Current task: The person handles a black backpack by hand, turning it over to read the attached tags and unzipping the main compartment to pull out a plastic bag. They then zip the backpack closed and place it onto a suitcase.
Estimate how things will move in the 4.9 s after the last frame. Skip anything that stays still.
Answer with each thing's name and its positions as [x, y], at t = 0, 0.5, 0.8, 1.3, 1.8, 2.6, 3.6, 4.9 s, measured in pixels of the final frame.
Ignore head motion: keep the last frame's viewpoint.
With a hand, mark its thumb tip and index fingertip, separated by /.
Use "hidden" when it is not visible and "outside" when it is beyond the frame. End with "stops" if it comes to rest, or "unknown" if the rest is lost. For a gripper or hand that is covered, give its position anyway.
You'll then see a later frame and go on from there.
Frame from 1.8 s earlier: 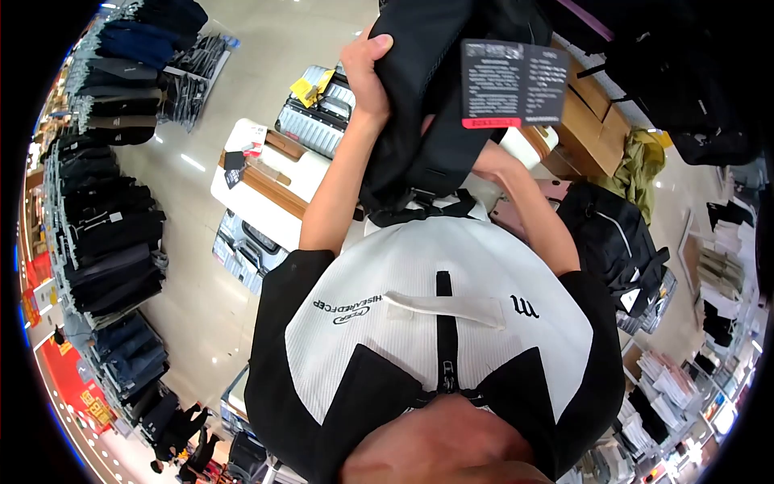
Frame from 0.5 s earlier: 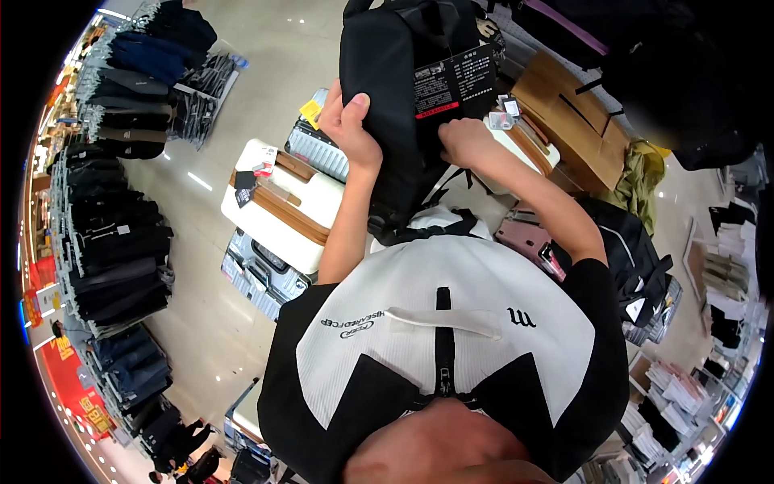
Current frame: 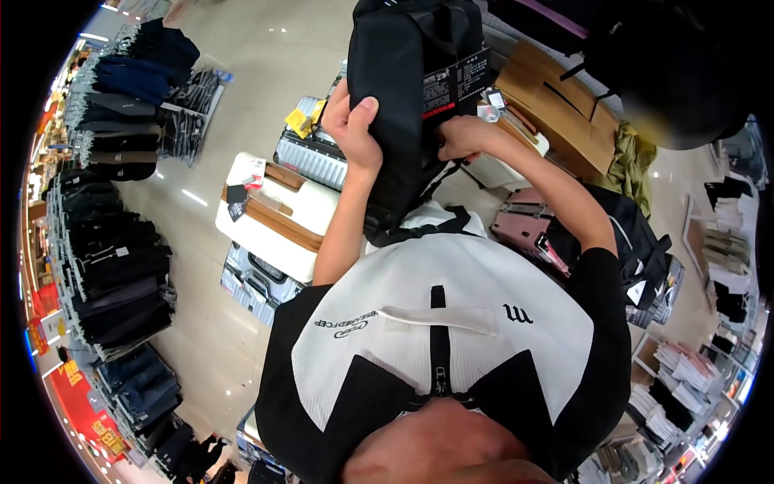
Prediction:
black backpack: [409, 103] [398, 105] [384, 105] [382, 115] [364, 116] [354, 126] [390, 143] [378, 99]
left hand: [369, 101]/[374, 98] [353, 96]/[360, 87] [321, 89]/[335, 68] [332, 94]/[341, 86] [300, 83]/[313, 61] [270, 123]/[284, 107] [305, 167]/[330, 118] [243, 118]/[253, 81]
right hand: [445, 153]/[453, 150] [430, 146]/[435, 151] [429, 151]/[435, 149] [414, 170]/[416, 171] [400, 157]/[402, 153] [397, 173]/[400, 170] [430, 208]/[426, 204] [549, 116]/[559, 101]

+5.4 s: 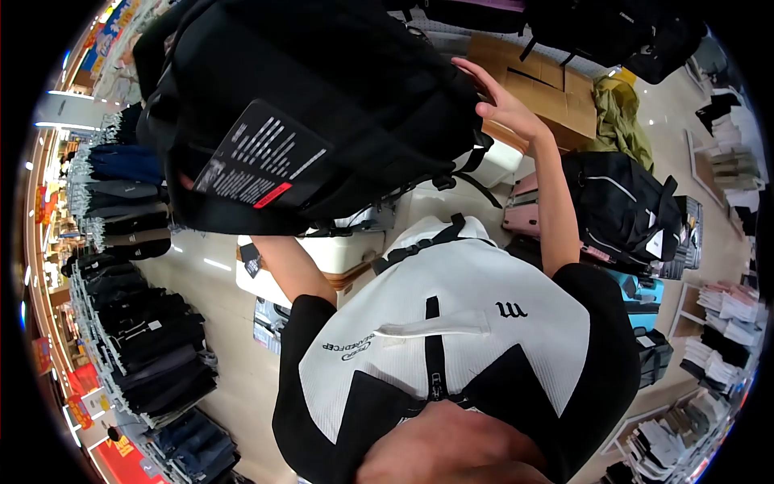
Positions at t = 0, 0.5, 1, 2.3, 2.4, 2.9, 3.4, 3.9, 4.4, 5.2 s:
black backpack: [314, 111] [309, 106] [339, 128] [330, 107] [322, 104] [316, 138] [273, 158] [385, 129] [384, 129] [316, 131]
left hand: [210, 179]/[214, 150] [204, 182]/[212, 153] [234, 167]/[240, 146] [254, 111]/[250, 96] [263, 104]/[255, 91] [234, 125]/[228, 118] [202, 193]/[191, 171] [333, 121]/[305, 107] [360, 119]/[321, 101] [259, 167]/[255, 139]
right hand: [479, 110]/[457, 61] [452, 101]/[445, 98] [468, 109]/[477, 92] [473, 137]/[480, 108] [460, 144]/[447, 122] [424, 185]/[420, 174] [434, 200]/[434, 188] [429, 200]/[426, 200] [431, 213]/[429, 211] [482, 125]/[463, 122]

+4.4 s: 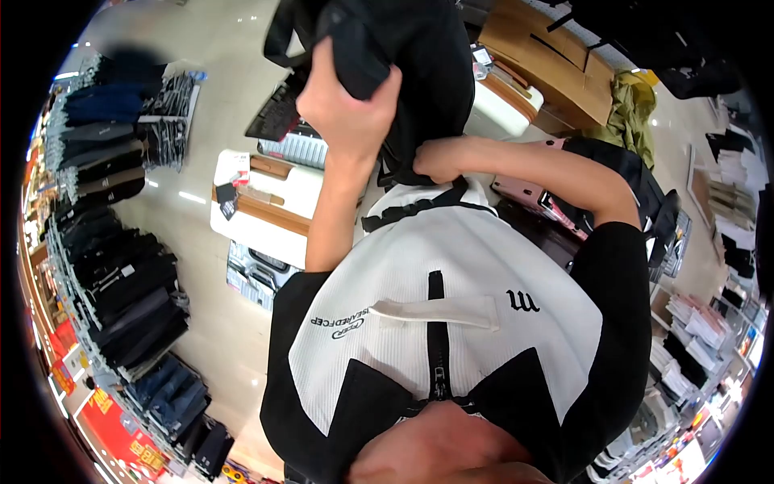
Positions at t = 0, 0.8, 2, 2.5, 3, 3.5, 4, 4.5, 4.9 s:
black backpack: [405, 75] [322, 67] [350, 170] [324, 95] [380, 72] [352, 77] [358, 87] [364, 95] [363, 97]
left hand: [389, 62]/[343, 31] [244, 108]/[243, 72] [235, 142]/[238, 119] [202, 74]/[216, 62] [246, 94]/[259, 83] [307, 63]/[303, 62] [315, 50]/[305, 51] [321, 52]/[321, 56] [322, 57]/[322, 59]
right hand: [437, 174]/[434, 170] [545, 108]/[525, 97] [496, 161]/[492, 146] [466, 166]/[476, 151] [447, 148]/[467, 150] [369, 162]/[378, 155] [415, 119]/[421, 119] [407, 140]/[409, 146] [410, 145]/[423, 116]

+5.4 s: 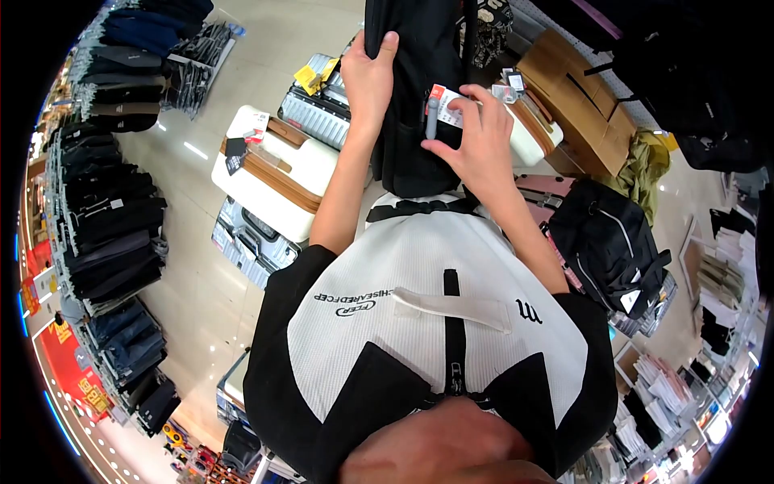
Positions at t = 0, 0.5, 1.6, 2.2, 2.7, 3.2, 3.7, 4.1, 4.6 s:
black backpack: [420, 85] [417, 84] [415, 84] [413, 86] [439, 80] [523, 44] [610, 77] [624, 119] [637, 136]
left hand: [393, 35]/[388, 37] [391, 36]/[386, 38] [386, 36]/[381, 35] [385, 36]/[381, 34] [429, 46]/[410, 27] [547, 116]/[559, 71] [523, 32]/outside [561, 93]/[552, 61] [584, 111]/[590, 83]
right hand: [435, 139]/[451, 108] [461, 105]/[464, 92] [457, 108]/[461, 102] [454, 135]/[458, 125] [482, 89]/[503, 50] [565, 54]/[578, 39] [670, 153]/[662, 124] [665, 162]/[673, 153] [668, 173]/[695, 177]

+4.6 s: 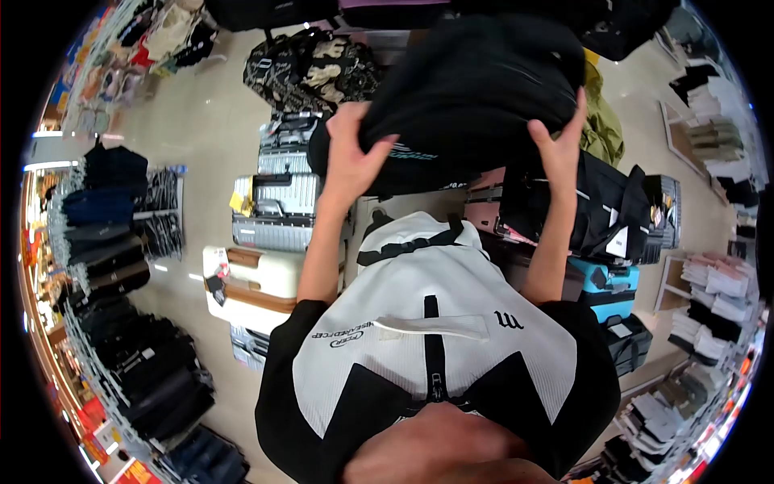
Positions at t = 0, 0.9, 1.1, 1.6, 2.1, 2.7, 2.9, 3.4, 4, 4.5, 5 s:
black backpack: [460, 111] [397, 142] [424, 149] [291, 147] [290, 172] [309, 196] [313, 192] [360, 186] [378, 161] [375, 160] [368, 130]
left hand: [388, 136]/[372, 108] [335, 183]/[348, 178] [320, 199]/[340, 193] [294, 160]/[272, 132] [253, 187]/[229, 173] [257, 212]/[229, 200] [266, 209]/[237, 196] [323, 191]/[309, 176] [366, 157]/[354, 156] [369, 148]/[364, 139] [338, 95]/[321, 88]
right hand: [528, 117]/[579, 86] [549, 110]/[536, 85] [554, 96]/[537, 66] [290, 158]/[286, 123] [391, 147]/[383, 145] [381, 168]/[390, 159] [381, 164]/[395, 155] [406, 171]/[417, 172] [356, 216]/[356, 216] [349, 222]/[347, 222] [329, 215]/[331, 210]

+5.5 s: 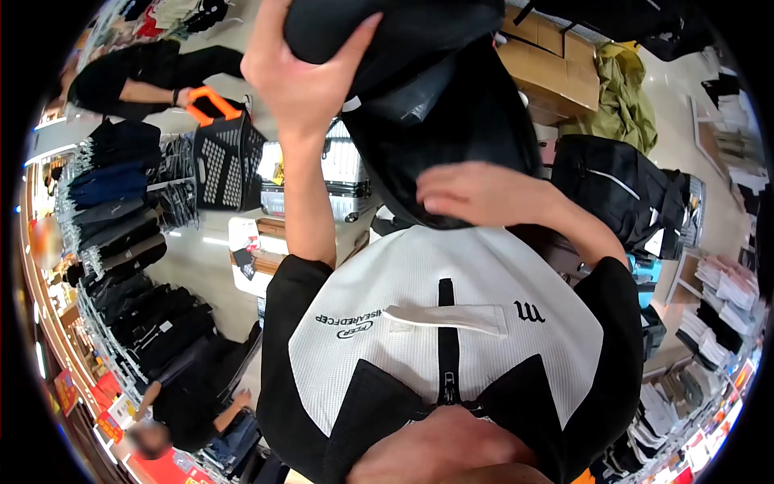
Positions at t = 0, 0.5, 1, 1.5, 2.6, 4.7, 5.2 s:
black backpack: [429, 103] [417, 129] [400, 140] [409, 116] [456, 132] [410, 182] [408, 181]
translucent plastic bag: [411, 99] [392, 156] [380, 182] [383, 121] [418, 158] [455, 157] [427, 118]
left hand: [356, 11]/outside [373, 51]/[328, 27] [338, 40]/[295, 23] outside [465, 9]/outside unknown
right hand: [432, 208]/[434, 200] [428, 161]/[415, 141] [414, 185]/[394, 170] [416, 129]/[388, 93] [443, 159]/[426, 146] [400, 184]/[407, 172] [396, 107]/[408, 97]

